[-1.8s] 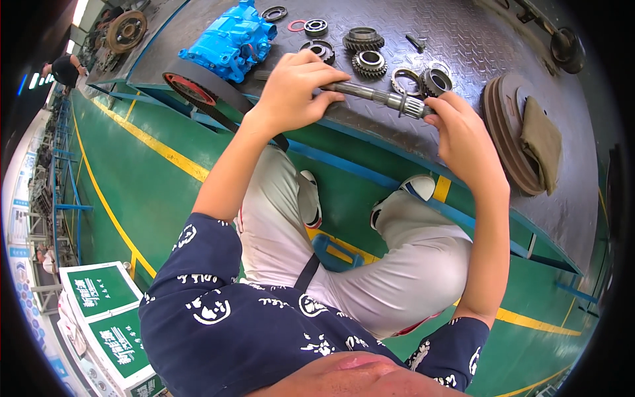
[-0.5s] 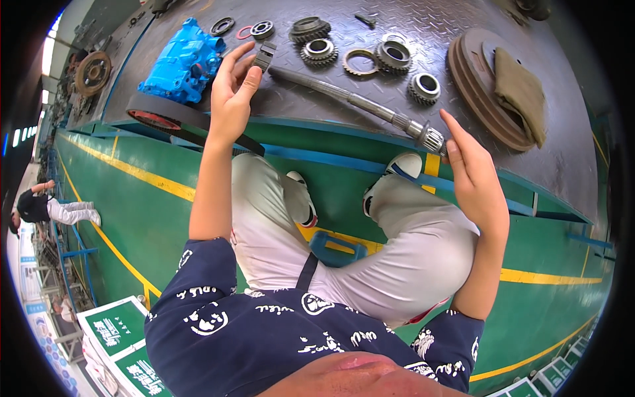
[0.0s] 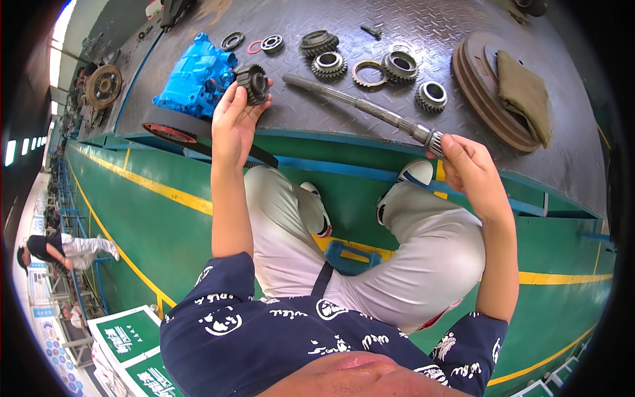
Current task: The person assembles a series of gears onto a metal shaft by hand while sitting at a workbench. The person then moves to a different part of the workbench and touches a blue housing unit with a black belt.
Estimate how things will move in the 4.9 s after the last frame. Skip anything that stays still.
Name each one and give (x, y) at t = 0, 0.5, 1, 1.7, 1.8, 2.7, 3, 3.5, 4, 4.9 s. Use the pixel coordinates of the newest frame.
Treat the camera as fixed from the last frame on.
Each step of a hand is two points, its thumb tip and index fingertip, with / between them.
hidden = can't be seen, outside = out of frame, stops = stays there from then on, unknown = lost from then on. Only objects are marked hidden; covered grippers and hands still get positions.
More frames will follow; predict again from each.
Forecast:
splined metal shaft: (367, 106) (371, 84) (363, 94) (349, 71) (349, 73) (346, 30) (287, 31) (254, 38) (241, 45) (310, 23)
dark toothed hub gear: (252, 84) (238, 80) (241, 66) (401, 90) (414, 96) (433, 92) (317, 85) (278, 79) (267, 81) (327, 69)
left hand: (240, 87)/(257, 76) (220, 85)/(244, 74) (219, 75)/(246, 63) (399, 125)/(386, 58) (405, 131)/(392, 60) (340, 26)/outside (278, 2)/outside (246, 22)/(250, 13) (237, 29)/(248, 21) (308, 1)/outside
right hand: (443, 138)/(434, 159) (483, 129)/(456, 150) (480, 132)/(450, 156) (475, 106)/(436, 138) (475, 107)/(439, 138) (459, 94)/(440, 124) (409, 92)/(386, 103) (350, 9)/outside outside outside

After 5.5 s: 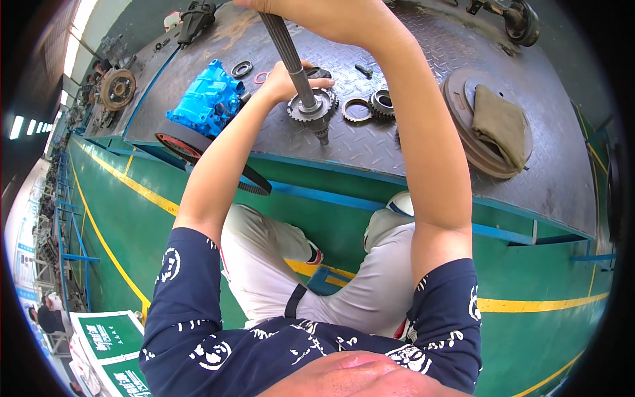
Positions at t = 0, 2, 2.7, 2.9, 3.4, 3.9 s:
splined metal shaft: (293, 62) (308, 65) (331, 76) (319, 71) (307, 75) (287, 65)
dark toothed hub gear: (312, 106) hidden (274, 119) stops
large helical gear: (316, 74) (291, 98) (291, 98) (294, 94) (283, 71) outside
left hand: (329, 84)/(312, 73) outside (290, 115)/(268, 92) (306, 108)/(286, 81) (293, 79)/(276, 57) outside
right hand: (246, 0)/(273, 1) (288, 77)/(285, 81) (280, 22)/(288, 37) (292, 16)/(281, 26) (283, 36)/(272, 34) (267, 55)/(259, 56)

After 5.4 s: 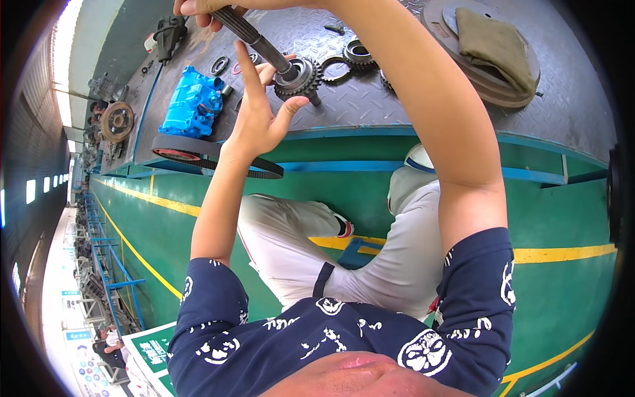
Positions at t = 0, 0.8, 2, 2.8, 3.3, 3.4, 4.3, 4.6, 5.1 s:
splined metal shaft: (263, 47) (251, 51) (268, 44) (248, 29) (251, 29) (241, 37) (255, 32) (266, 30) (273, 38)
large helical gear: (297, 78) (285, 81) (258, 80) (251, 83) (260, 80) (250, 86) (275, 80) stops
small metal sleeve: (284, 58) (284, 58) (284, 58) (284, 58) (222, 34) (186, 8) (256, 73) (288, 67) (283, 67)
left hand: (309, 98)/(235, 39) (328, 101)/(271, 51) (279, 75)/(282, 56) (252, 60)/(263, 46) (240, 37)/(238, 25) outside outside outside (269, 60)/(258, 33)
right hand: (182, 8)/(186, 14) outside/(196, 2) outside (209, 7)/outside (204, 10)/(205, 0) (200, 14)/(199, 3) (290, 28)/(277, 2) (291, 70)/(281, 58) (280, 69)/(280, 52)

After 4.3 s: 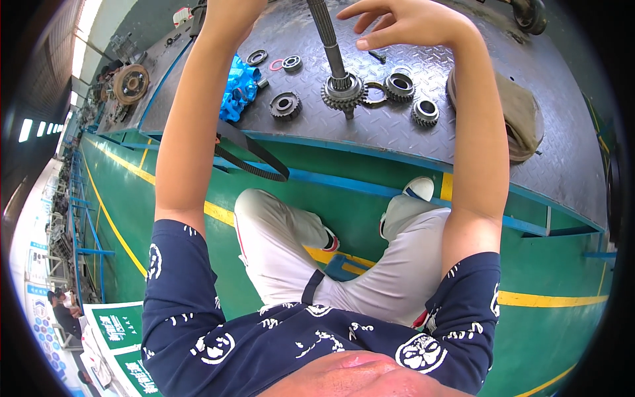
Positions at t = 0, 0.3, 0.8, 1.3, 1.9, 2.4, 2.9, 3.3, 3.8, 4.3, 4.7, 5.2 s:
splined metal shaft: (329, 42) (336, 43) (335, 51) (345, 54) (343, 53) (346, 52) (335, 55) (336, 55) (331, 52) (335, 34) (326, 39) (337, 40)
dark toothed hub gear: (285, 105) (285, 105) (285, 105) (285, 105) (285, 105) (285, 105) (285, 105) (285, 105) (289, 105) (250, 26) (286, 36) (339, 56)
left hand: outside outside (325, 70)/(317, 41) (365, 114)/(344, 73) (365, 107)/(338, 68) (366, 113)/(345, 74) (362, 115)/(334, 74) (322, 139)/(320, 147) (307, 114)/(278, 89) (265, 37)/(227, 20) outside (345, 80)/(334, 13)
right hand: (360, 49)/(347, 20) (340, 85)/(332, 70) (335, 81)/(335, 65) (341, 60)/(330, 50) (340, 66)/(333, 55) (345, 66)/(331, 53) (335, 40)/(321, 28) (336, 43)/(329, 27) (327, 44)/(320, 25) (318, 48)/(341, 38) (311, 57)/(330, 43) (359, 90)/(357, 29)

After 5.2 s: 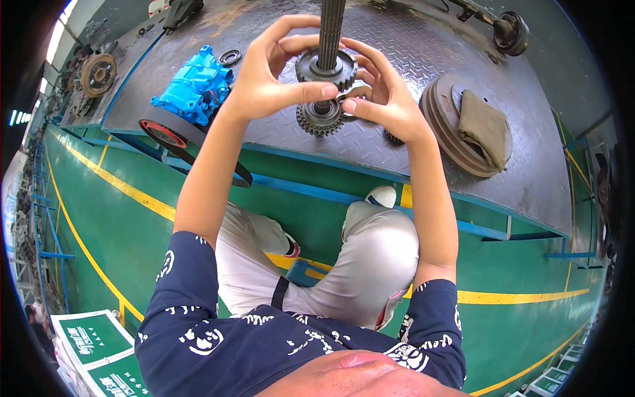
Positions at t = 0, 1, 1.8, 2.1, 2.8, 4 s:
splined metal shaft: (327, 52) (329, 64) (326, 55) (337, 45) (338, 51) (345, 51)
dark toothed hub gear: (326, 68) (326, 98) (319, 93) (323, 90) (321, 91) (308, 97)
large helical gear: (320, 114) (321, 112) (317, 107) (318, 101) (317, 103) (311, 109)
brass synchronizer ring: hidden (351, 108) (371, 32) outside (293, 13) (312, 86)
left hand: (330, 94)/(328, 22) (333, 119)/(323, 77) (335, 112)/(319, 70) (339, 114)/(321, 74) (339, 119)/(323, 77) (340, 120)/(312, 72)
right hand: (342, 105)/(345, 40) (332, 54)/(322, 40) (356, 99)/(358, 94) (406, 11)/(398, 6) (333, 8)/(314, 1) (324, 99)/(320, 45)

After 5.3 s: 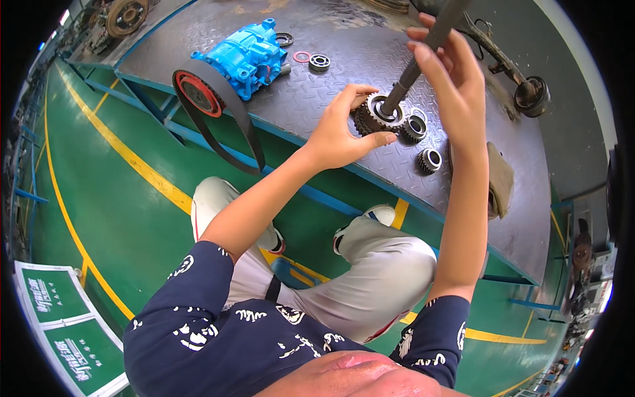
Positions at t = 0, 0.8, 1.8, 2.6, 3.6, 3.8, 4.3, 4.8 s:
splined metal shaft: (409, 75) (412, 84) (421, 89) (407, 72) (412, 70) (410, 69) (404, 66) (402, 75)
dark toothed hub gear: (377, 113) (397, 124) (402, 124) (391, 125) stops
large helical gear: (367, 120) (394, 135) (398, 136) (389, 138) stops
brass synchronizer ring: (385, 110) (399, 116) (404, 115) (392, 116) stops
flat black ring: (283, 40) (280, 39) (329, 35) (317, 57) (353, 63) (368, 67) stops
left hand: (391, 139)/(375, 91) (292, 37)/(290, 23) (326, 25)/(323, 27) (303, 60)/(325, 54) (306, 53)/(313, 52) outside outside outside
right hand: (419, 52)/(422, 23) (398, 69)/(413, 56) (420, 68)/(431, 62) (390, 73)/(407, 57) (398, 76)/(402, 64) (395, 77)/(398, 67) (389, 77)/(389, 65) (388, 83)/(390, 69)

